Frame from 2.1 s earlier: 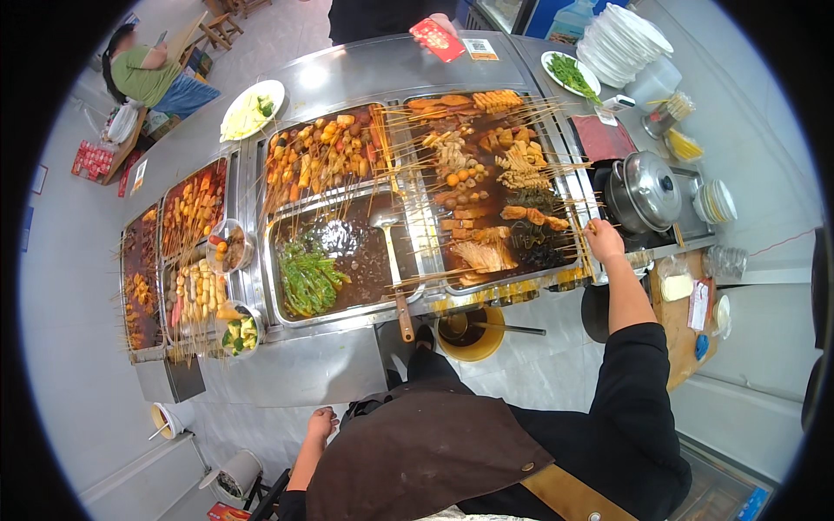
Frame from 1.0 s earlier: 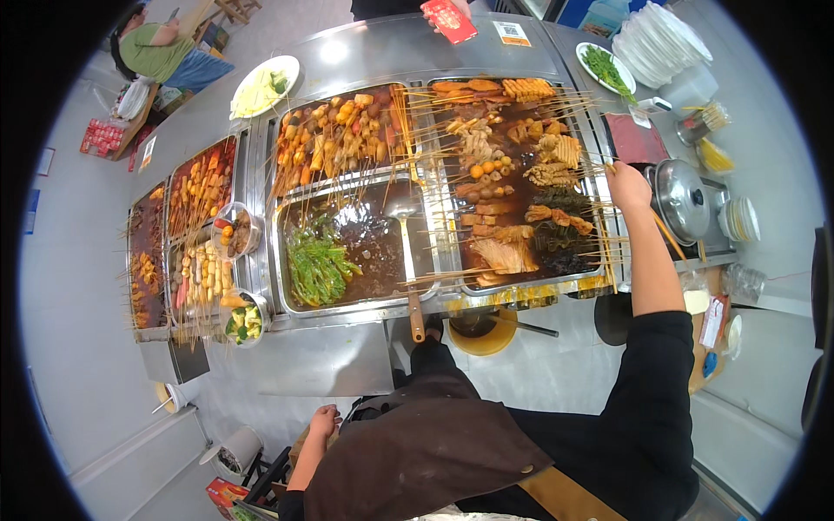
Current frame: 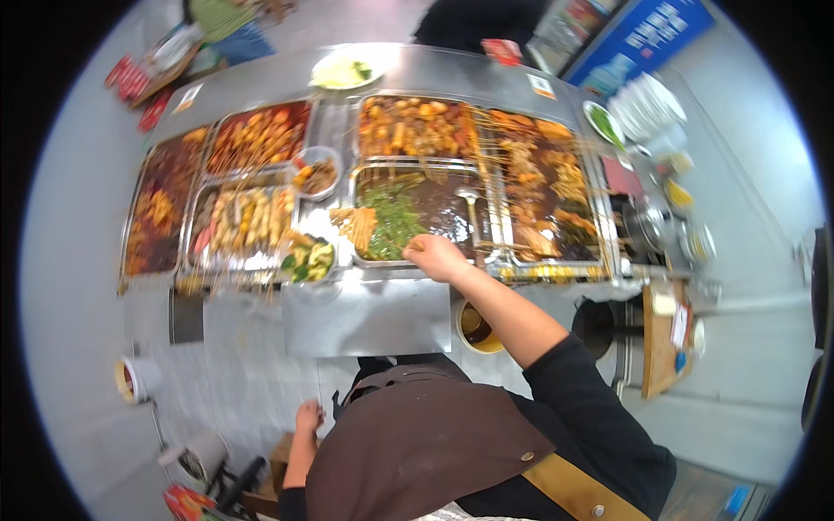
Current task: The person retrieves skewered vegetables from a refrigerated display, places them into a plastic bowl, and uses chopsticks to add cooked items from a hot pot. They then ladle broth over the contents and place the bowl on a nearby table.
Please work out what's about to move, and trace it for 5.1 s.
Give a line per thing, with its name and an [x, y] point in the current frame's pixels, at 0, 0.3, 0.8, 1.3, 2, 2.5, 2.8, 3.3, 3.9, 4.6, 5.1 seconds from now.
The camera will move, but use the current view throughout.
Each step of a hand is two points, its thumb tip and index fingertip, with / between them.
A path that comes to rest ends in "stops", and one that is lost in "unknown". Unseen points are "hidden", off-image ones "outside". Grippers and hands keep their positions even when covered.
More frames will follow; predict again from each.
long wooden chopsticks: hidden hidden hidden [634, 186] [591, 283] [582, 285] [582, 276] [591, 203] [584, 187] [589, 189] [596, 223]
folded tofu skin skewer: [354, 225] [469, 203] [570, 186] stops
left hand: [316, 400]/[321, 409] [319, 422]/[315, 422] [336, 388]/[336, 389] [415, 298]/[408, 299] [484, 169]/[484, 165] [493, 170]/[487, 167] [506, 161]/[499, 159] [495, 175]/[489, 174] [494, 185]/[488, 184] stops
right hand: [407, 251]/[414, 251] [504, 241]/[509, 241] [603, 202]/[601, 201] [631, 175]/[629, 173] [641, 300]/[627, 297] [630, 301]/[617, 298] [628, 294]/[615, 292] [601, 211]/[597, 208] [594, 188]/[592, 191] [608, 195]/[598, 196] [627, 246]/[617, 244]

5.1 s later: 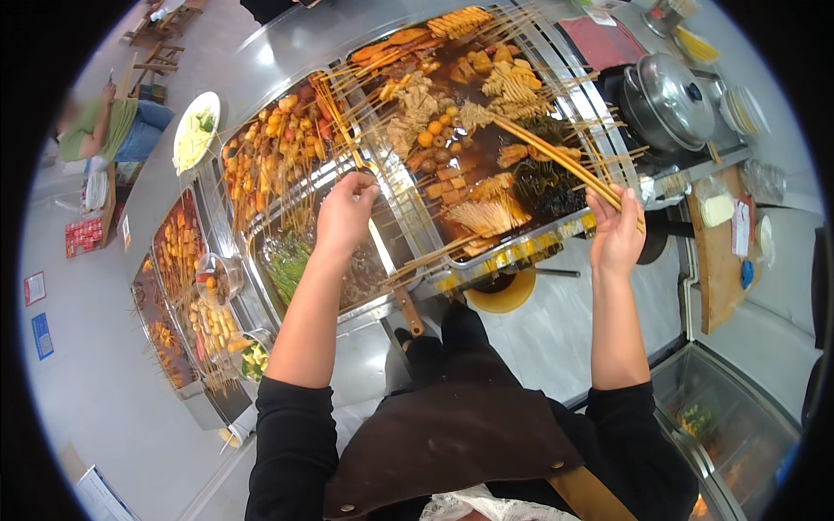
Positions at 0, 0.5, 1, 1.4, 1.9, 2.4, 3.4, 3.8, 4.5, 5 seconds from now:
long wooden chopsticks: [566, 163] [571, 247] [579, 260] [571, 254] [569, 252] [574, 255] [566, 253] [576, 255] [572, 255] [578, 250]
bunch of pale meat skewers: [420, 124] [468, 215] [479, 222] [479, 215] [484, 214] [482, 217] [487, 215] [486, 218] [478, 220] [478, 219]
left hand: [375, 190]/[369, 186] [395, 256]/[392, 250] [400, 249]/[398, 247] [399, 226]/[394, 225] [403, 213]/[405, 211] [405, 233]/[403, 228] [432, 206]/[432, 205] [416, 231]/[412, 228] [405, 237]/[404, 234] [400, 241]/[398, 238]
right hand: [632, 191]/[613, 190] [611, 258]/[598, 257] [623, 281]/[609, 272] [608, 266]/[592, 259] [610, 264]/[593, 258] [617, 266]/[599, 263] [611, 266]/[594, 263] [620, 266]/[604, 263] [614, 262]/[596, 261] [628, 266]/[609, 264]

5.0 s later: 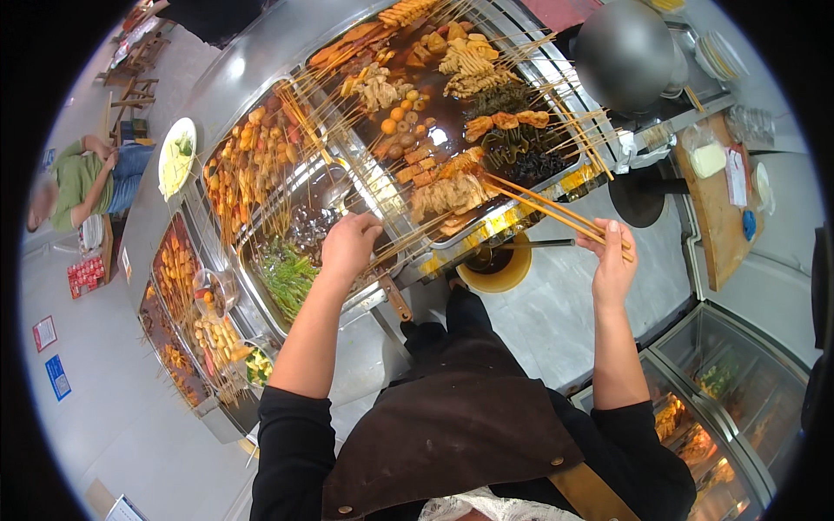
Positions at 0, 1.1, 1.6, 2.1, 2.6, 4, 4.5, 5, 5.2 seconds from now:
long wooden chopsticks: [558, 212] [542, 223] [543, 225] [546, 224] [533, 233] [336, 337] [261, 356] [264, 364] [261, 377]
bunch of pale meat skewers: [448, 195] [446, 191] [417, 163] [392, 101] [375, 89] stops
left hand: [378, 230]/[376, 227] [385, 228]/[385, 226] [366, 213]/[363, 208] [349, 142]/[347, 139] [356, 136]/[348, 122] [306, 417]/[307, 408] [291, 386]/[290, 376] [295, 387]/[295, 378] [285, 383]/[286, 373]
right hand: [613, 223]/[594, 223] [585, 222]/[568, 225] [588, 225]/[574, 225] [607, 235]/[590, 233] [601, 246]/[582, 244] [348, 337]/[348, 325] [252, 348]/[260, 345] [261, 362]/[265, 356] [256, 374]/[260, 369]

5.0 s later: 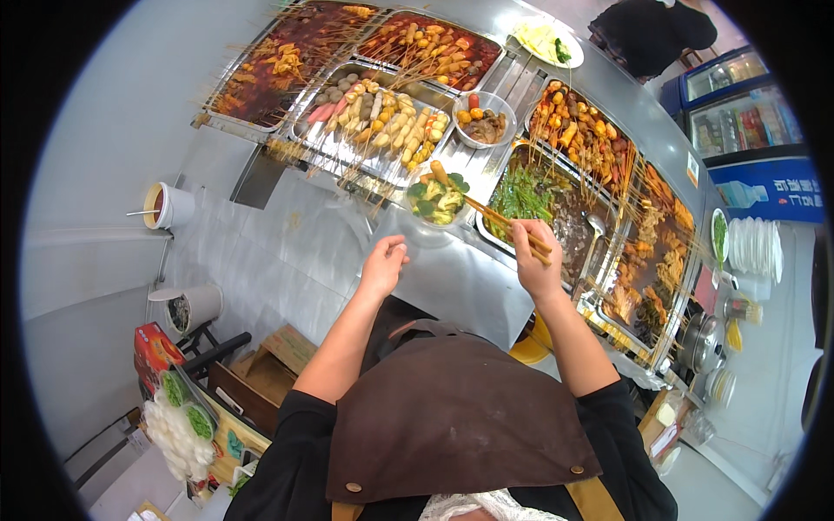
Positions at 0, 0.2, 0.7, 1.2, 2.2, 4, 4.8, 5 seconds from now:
long wooden chopsticks: [504, 225] [523, 237] [512, 234] [478, 232] [488, 218] [539, 249] [579, 264] [587, 262]
clear plastic bowl of broccoli and vegetables: [435, 198] [435, 198] [436, 200] [438, 196] [439, 200] [440, 196] [452, 196] [481, 196]
large bunch of leafy greens: [524, 194] [524, 194] [524, 194] [524, 194] [524, 194] [504, 210] [552, 204] [563, 203]
orange fish cake roll: [439, 172] [439, 172] [439, 173] [438, 173] [429, 179] [434, 175] [449, 173] [478, 171]
left hand: [403, 247]/[402, 240] [403, 234]/[402, 226] [402, 208]/[407, 207] [399, 203]/[407, 203] [401, 202]/[407, 202] [404, 207]/[406, 203] [419, 207]/[420, 209] [447, 207]/[447, 207]
right hand: [519, 226]/[516, 226] [545, 239]/[540, 238] [544, 245]/[533, 242] [517, 241]/[507, 241] [526, 226]/[515, 226] [570, 274]/[560, 270] [603, 304]/[596, 300] [611, 308]/[603, 303]

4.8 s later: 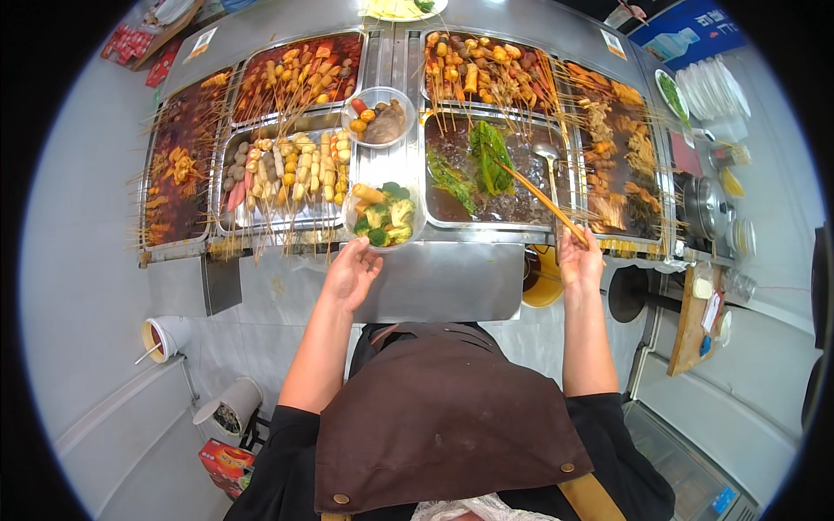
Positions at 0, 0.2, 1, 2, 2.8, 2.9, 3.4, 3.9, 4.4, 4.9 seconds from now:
long wooden chopsticks: [546, 202] [552, 197] [513, 222] [512, 162] [580, 212] [575, 218] [570, 227] [528, 216] [517, 218] [537, 234]
clear plastic bowl of broccoli and vegetables: [383, 215] [409, 200] [437, 189] [421, 219] [478, 221] [480, 221] [476, 213] [461, 210] [449, 204] [436, 207]
large bunch of leafy greens: [490, 156] [499, 151] [429, 185] [416, 216] [471, 221] [474, 221] [470, 214] [458, 215] [446, 209] [431, 211]
orange fish cake roll: [369, 194] [394, 177] hidden [416, 195] [489, 199] [488, 197] [485, 184] [466, 178] [447, 175] [432, 178]
left hand: [363, 238]/[365, 238] [386, 224]/[388, 222] [421, 211]/[421, 204] [391, 239]/[397, 225] [447, 226]/[446, 216] [450, 227]/[450, 216] [449, 224]/[449, 214] [430, 225]/[436, 213] [420, 222]/[424, 212] [403, 228]/[413, 217]
right hand: [589, 229]/[579, 228] [597, 231]/[587, 230] [562, 226]/[547, 225] [568, 139]/[547, 141] [631, 210]/[613, 210] [622, 219]/[606, 218] [627, 240]/[611, 233] [583, 222]/[568, 219] [571, 220]/[556, 217] [593, 227]/[576, 224]

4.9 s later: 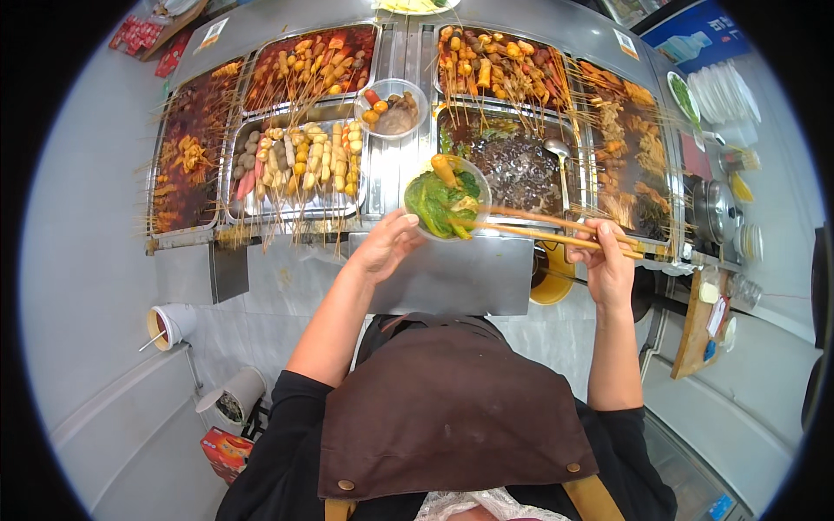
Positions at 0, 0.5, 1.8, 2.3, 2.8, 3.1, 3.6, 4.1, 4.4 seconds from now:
long wooden chopsticks: [547, 229] [554, 218] [568, 195] [604, 170] [577, 172] [552, 179] [564, 218] [552, 207] [573, 187]
clear plastic bowl of broccoli and vegetables: [447, 199] [420, 210] [423, 187] [458, 161] [476, 163] [479, 177] [469, 188] [454, 194] [444, 202]
large bunch of leafy greens: [442, 203] [416, 214] [419, 192] [452, 166] [465, 172] [468, 189] [457, 198] [444, 204] [433, 211]
small bunch of leafy greens: [448, 142] [448, 142] [524, 167] [563, 136] [517, 150] [501, 167] [489, 177] [463, 188] [451, 197]
orange fish cake roll: [444, 171] [415, 182] [416, 161] [451, 135] [468, 129] [472, 144] [466, 154] [448, 160] [438, 170]
left hand: [414, 219]/[424, 209] [387, 231]/[399, 219] [394, 208]/[403, 198] [431, 179]/[437, 170] [450, 178]/[455, 172] [450, 193]/[456, 185] [437, 203]/[446, 195] [420, 212]/[430, 205] [413, 221]/[422, 212]
right hand: [604, 224]/[587, 220] [601, 212]/[587, 212] [616, 211]/[603, 209] [667, 199]/[654, 193] [628, 166]/[609, 166] [595, 171]/[576, 174] [608, 218]/[592, 217] [596, 221]/[582, 217] [628, 226]/[613, 221]

